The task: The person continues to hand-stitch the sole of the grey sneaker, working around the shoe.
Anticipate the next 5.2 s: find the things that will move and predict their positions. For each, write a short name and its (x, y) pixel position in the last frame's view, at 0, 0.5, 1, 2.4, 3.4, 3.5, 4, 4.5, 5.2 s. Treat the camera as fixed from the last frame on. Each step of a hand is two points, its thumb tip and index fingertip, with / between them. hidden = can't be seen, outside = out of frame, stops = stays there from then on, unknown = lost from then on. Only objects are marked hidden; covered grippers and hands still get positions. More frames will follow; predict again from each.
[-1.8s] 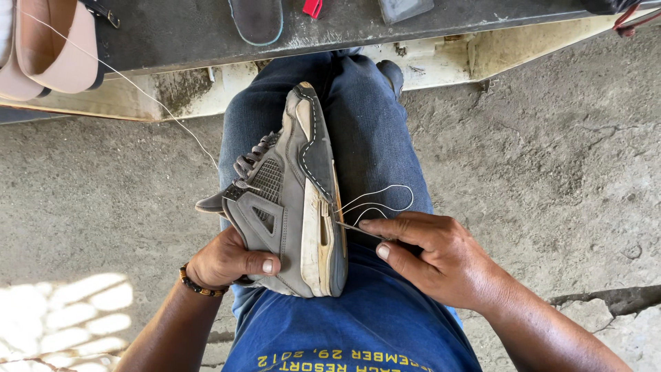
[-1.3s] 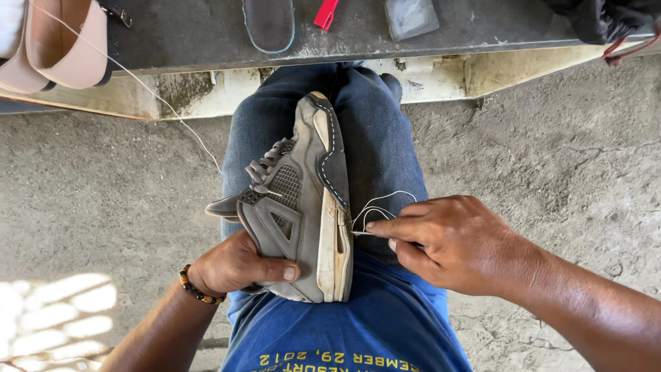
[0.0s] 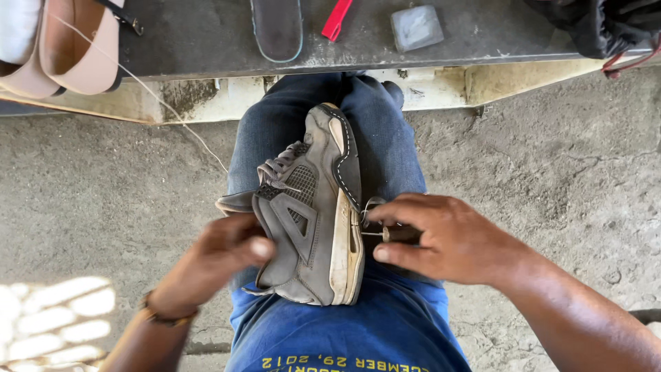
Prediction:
grey sneaker: (310, 213) (311, 209) (311, 213) (310, 205) (305, 205) (305, 205) (305, 205) (305, 205) (297, 206)
wooden-handled stitching awl: (393, 235) (403, 229) (403, 229) (397, 244) (406, 234) (407, 234) (539, 293) (423, 243) (377, 239)
white stitching thread: (370, 211) (408, 190) (398, 201) (391, 187) (384, 218) (386, 218) (429, 229) (380, 217) (362, 228)
left hand: (272, 251)/(283, 242) (261, 254)/(269, 246) (190, 276)/(200, 271) (284, 240)/(289, 233) (217, 240)/(199, 270) (212, 247)/(205, 273) (234, 263)/(226, 279) (237, 256)/(247, 254) (240, 243)/(212, 264)
right hand: (383, 248)/(376, 228) (456, 202)/(451, 175) (435, 203)/(422, 163) (373, 260)/(387, 250) (405, 244)/(394, 232) (408, 242)/(396, 231) (527, 322)/(504, 269) (409, 252)/(395, 220) (340, 266)/(372, 251)

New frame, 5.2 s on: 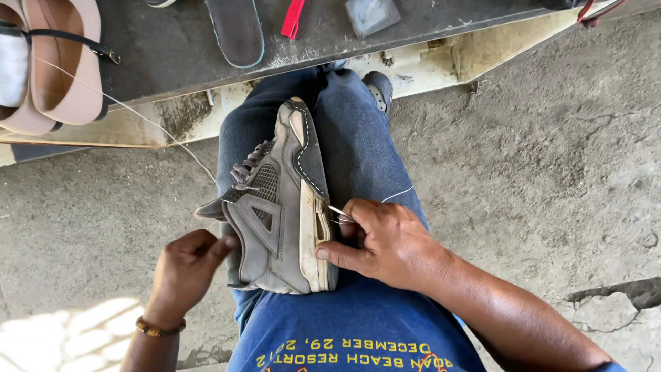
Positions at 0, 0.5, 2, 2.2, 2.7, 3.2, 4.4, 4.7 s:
grey sneaker: (282, 205) (290, 203) (283, 207) (290, 208) (287, 204) (286, 205) (297, 204) (297, 205)
wooden-handled stitching awl: (356, 225) (452, 172) (370, 241) (378, 238) (367, 235) (366, 230) (373, 227) (410, 213)
white stitching thread: (349, 218) (378, 186) (354, 168) (354, 168) (354, 168) (354, 168) (366, 155) (370, 211)
left hand: (235, 246)/(210, 269) (247, 269)/(265, 257) (269, 280)/(292, 255) (287, 284)/(305, 264) (295, 283)/(313, 258) (293, 270)/(308, 237) (291, 247)/(302, 226) (295, 254)/(302, 236)
right hand: (322, 255)/(354, 238) (429, 187)/(426, 179) (372, 254)/(348, 234) (386, 245)/(356, 234) (367, 242)/(345, 238) (355, 240)/(359, 237) (354, 253)/(378, 240) (366, 249)/(417, 229)

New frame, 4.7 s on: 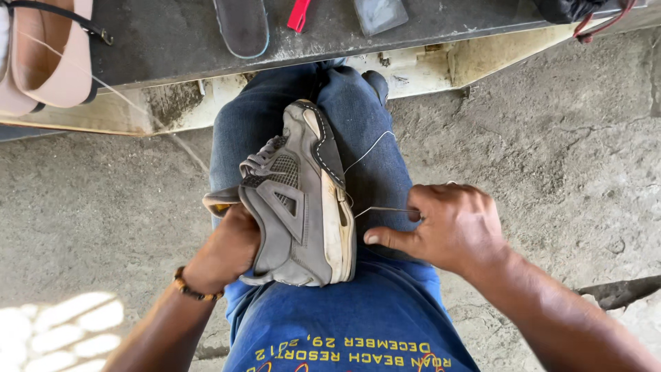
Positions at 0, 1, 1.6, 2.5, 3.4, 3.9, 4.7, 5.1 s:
wooden-handled stitching awl: (413, 213) (395, 222) (598, 235) (377, 222) (393, 242) (383, 246) (377, 242) (360, 244)
white stitching thread: (372, 209) (361, 215) (413, 198) (356, 214) (379, 199) stops
left hand: (293, 250)/(301, 232) (203, 226)/(177, 256) (185, 259)/(192, 261) (233, 248)/(238, 248) (283, 274)/(296, 255) (271, 276)/(292, 244) (305, 276)/(317, 249) (311, 269)/(319, 251)
right hand: (368, 247)/(419, 229) (385, 226)/(374, 219) (651, 224)/(555, 226) (338, 256)/(378, 236) (402, 253)/(375, 227) (382, 259)/(363, 237) (375, 247)/(356, 239) (350, 247)/(356, 247)

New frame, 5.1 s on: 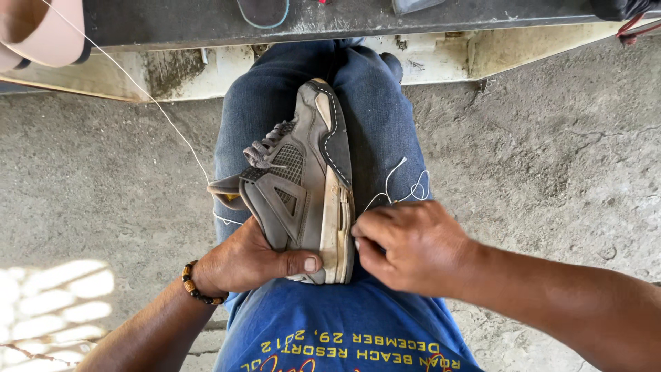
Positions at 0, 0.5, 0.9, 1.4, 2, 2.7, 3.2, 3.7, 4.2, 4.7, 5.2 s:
grey sneaker: (302, 190) (315, 183) (315, 183) (315, 183) (313, 187) (300, 184) stops
wooden-handled stitching awl: (372, 244) (399, 204) (406, 204) (406, 205) (389, 227) (425, 227) (389, 212) (429, 224) (466, 231) (372, 221) (413, 223)
white stitching thread: (389, 194) (237, 213) (260, 215) (255, 202) (381, 180) (385, 200) (357, 195) (382, 211) (382, 201) (362, 212) (362, 209)
left hand: (319, 267)/(328, 249) (197, 228)/(187, 241) (244, 223)/(248, 218) (234, 225)/(254, 220) (295, 233)/(307, 215) (270, 192)/(289, 180) (192, 201)/(161, 234) (190, 208)/(179, 234) (223, 225)/(233, 222) (240, 212)/(224, 227) (211, 206)/(203, 212)
right hand: (362, 247)/(367, 247) (385, 212)/(381, 207) (390, 213)/(387, 207) (386, 216)/(385, 212) (370, 255)/(389, 235) (435, 242)/(415, 255) (388, 222)/(375, 213) (428, 238)/(417, 244) (447, 240)/(449, 193) (335, 258)/(369, 217) (379, 236)/(402, 238)

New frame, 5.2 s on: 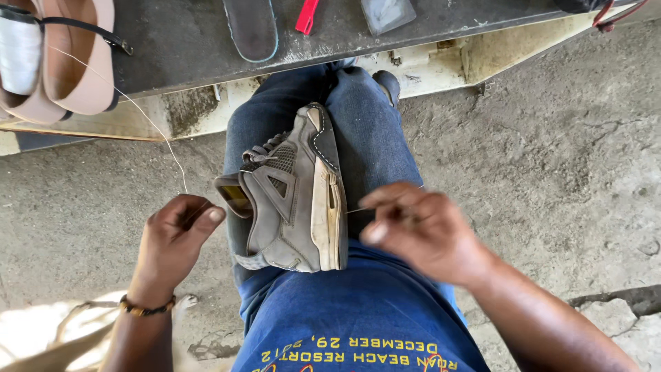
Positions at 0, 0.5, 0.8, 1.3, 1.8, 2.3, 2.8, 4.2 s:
grey sneaker: (294, 194) (277, 204) (283, 206) (292, 210) (296, 207) (298, 207) (300, 207) (291, 202)
wooden-handled stitching awl: (403, 219) (425, 184) (360, 227) (367, 218) (402, 227) (386, 254) (390, 255) (369, 251)
white stitching thread: (356, 211) (359, 196) (379, 183) stops
left hand: (223, 220)/(216, 227) (236, 244)/(244, 235) (257, 262)/(260, 251) (294, 281)/(303, 272) (280, 272)/(299, 243) (279, 272)/(297, 238) (294, 283)/(307, 251) (309, 273)/(318, 250)
right hand: (371, 234)/(395, 234) (414, 186)/(398, 183) (342, 240)/(346, 238) (346, 234)/(360, 236) (409, 243)/(391, 232) (390, 269)/(368, 247) (398, 268)/(374, 249) (358, 254)/(363, 254)

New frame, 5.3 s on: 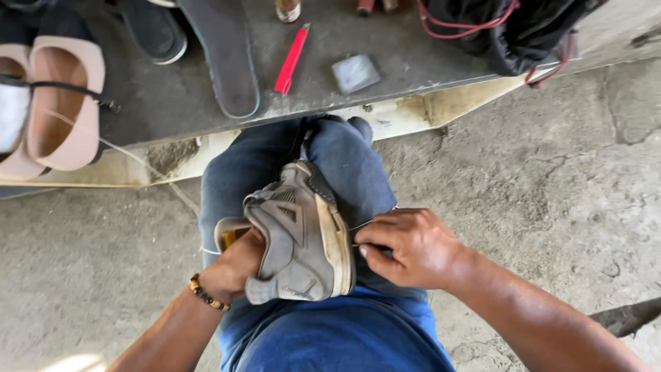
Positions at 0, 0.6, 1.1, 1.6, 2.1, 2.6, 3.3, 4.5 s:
grey sneaker: (299, 236) (303, 239) (304, 237) (301, 238) (290, 237) (290, 238) (288, 237) (285, 236)
wooden-handled stitching awl: (377, 248) (376, 261) (389, 255) (410, 243) (377, 262) (377, 243) (587, 258) (357, 261)
white stitching thread: (364, 224) (376, 219) (374, 249) (373, 233) (188, 240) (351, 238) (431, 224) (222, 240)
left hand: (289, 263)/(299, 245) (287, 288)/(297, 265) (296, 285)/(307, 264) (286, 286)/(296, 259) (142, 237)/(132, 268) (243, 271)/(247, 252) (254, 278)/(246, 271) (200, 246)/(178, 269)
right hand: (365, 254)/(364, 251) (366, 280)/(377, 272) (360, 284)/(401, 265) (406, 233)/(411, 251) (383, 263)/(367, 275) (371, 251)/(361, 241) (541, 306)/(563, 269) (323, 288)/(355, 271)

